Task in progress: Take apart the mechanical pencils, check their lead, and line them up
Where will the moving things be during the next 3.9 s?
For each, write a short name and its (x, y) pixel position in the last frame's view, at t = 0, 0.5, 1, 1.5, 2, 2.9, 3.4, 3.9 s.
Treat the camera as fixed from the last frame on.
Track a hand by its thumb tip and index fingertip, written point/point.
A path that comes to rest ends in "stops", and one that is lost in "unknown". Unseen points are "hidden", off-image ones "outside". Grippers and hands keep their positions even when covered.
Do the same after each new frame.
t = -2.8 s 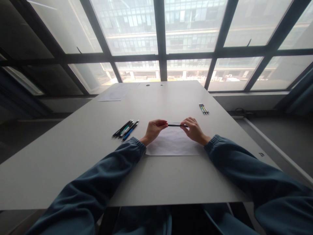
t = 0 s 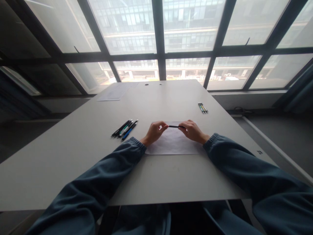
left hand: (169, 126)/(167, 129) (171, 129)/(168, 122) (168, 125)/(165, 130) (169, 127)/(168, 127) (167, 123)/(166, 129) (170, 127)/(168, 129) (170, 128)/(168, 128) (168, 125)/(166, 130)
right hand: (179, 128)/(178, 129) (179, 128)/(179, 128) (178, 128)/(178, 129) (179, 128)/(179, 129) (178, 128)/(179, 128) (178, 128)/(178, 128) (178, 128)/(179, 129) (182, 118)/(183, 120)

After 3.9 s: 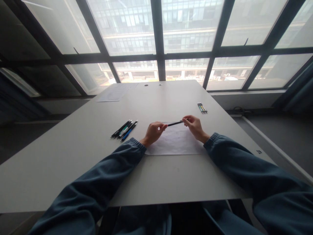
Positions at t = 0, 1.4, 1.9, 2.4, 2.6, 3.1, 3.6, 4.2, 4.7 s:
black mechanical pencil: (177, 123) (192, 127) (190, 121) (193, 120) (191, 122) (186, 125) (185, 124) (187, 124) (182, 128)
left hand: (168, 125)/(166, 130) (169, 128)/(169, 134) (164, 126)/(167, 125) (166, 131)/(168, 126) (167, 131)/(168, 126) (167, 131)/(168, 125) (167, 130)/(168, 125) (167, 127)/(169, 123) (171, 130)/(172, 130)
right hand: (183, 119)/(183, 120) (191, 113)/(187, 115) (197, 111)/(188, 116) (186, 117)/(187, 119) (182, 122)/(182, 122) (175, 128)/(180, 129) (177, 128)/(180, 129) (177, 125)/(178, 125) (175, 131)/(175, 128)

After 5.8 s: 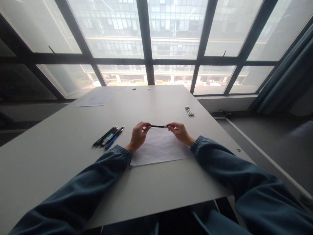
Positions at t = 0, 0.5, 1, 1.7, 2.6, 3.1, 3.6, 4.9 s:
black mechanical pencil: (159, 127) (165, 121) (197, 107) (193, 111) stops
left hand: (150, 126)/(151, 126) (150, 126)/(150, 122) (152, 129)/(154, 130) (151, 129)/(154, 130) (152, 130)/(154, 130) (157, 139)/(160, 132) (158, 140)/(161, 135) (126, 131)/(124, 128)
right hand: (168, 127)/(166, 127) (173, 122)/(171, 122) (198, 112)/(198, 113) (196, 115)/(195, 115) (198, 113)/(195, 114) (186, 114)/(183, 113) (171, 130)/(166, 130) (170, 132)/(168, 133)

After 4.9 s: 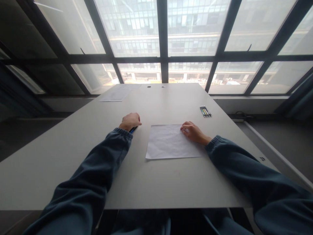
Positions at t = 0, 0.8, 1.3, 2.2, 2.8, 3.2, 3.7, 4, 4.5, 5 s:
blue mechanical pencil with dark grip: (133, 131) (147, 134) (155, 136) (179, 122) stops
left hand: (141, 126)/(140, 123) (141, 128)/(140, 126) (159, 122)/(157, 123) (166, 122)/(166, 122) stops
right hand: (183, 130)/(181, 131) (183, 130)/(180, 131) (183, 130)/(180, 131) (189, 122)/(187, 122) (188, 122)/(189, 122) stops

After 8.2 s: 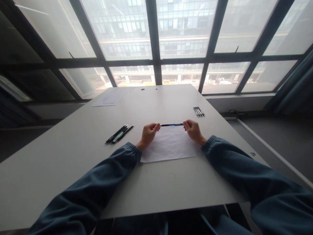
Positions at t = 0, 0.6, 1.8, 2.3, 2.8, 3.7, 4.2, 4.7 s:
right hand: (183, 122)/(185, 128) (183, 121)/(185, 128) (183, 121)/(184, 129) (183, 121)/(185, 129) (184, 121)/(186, 130) (184, 120)/(186, 129) (179, 125)/(179, 125) (180, 124)/(179, 126)

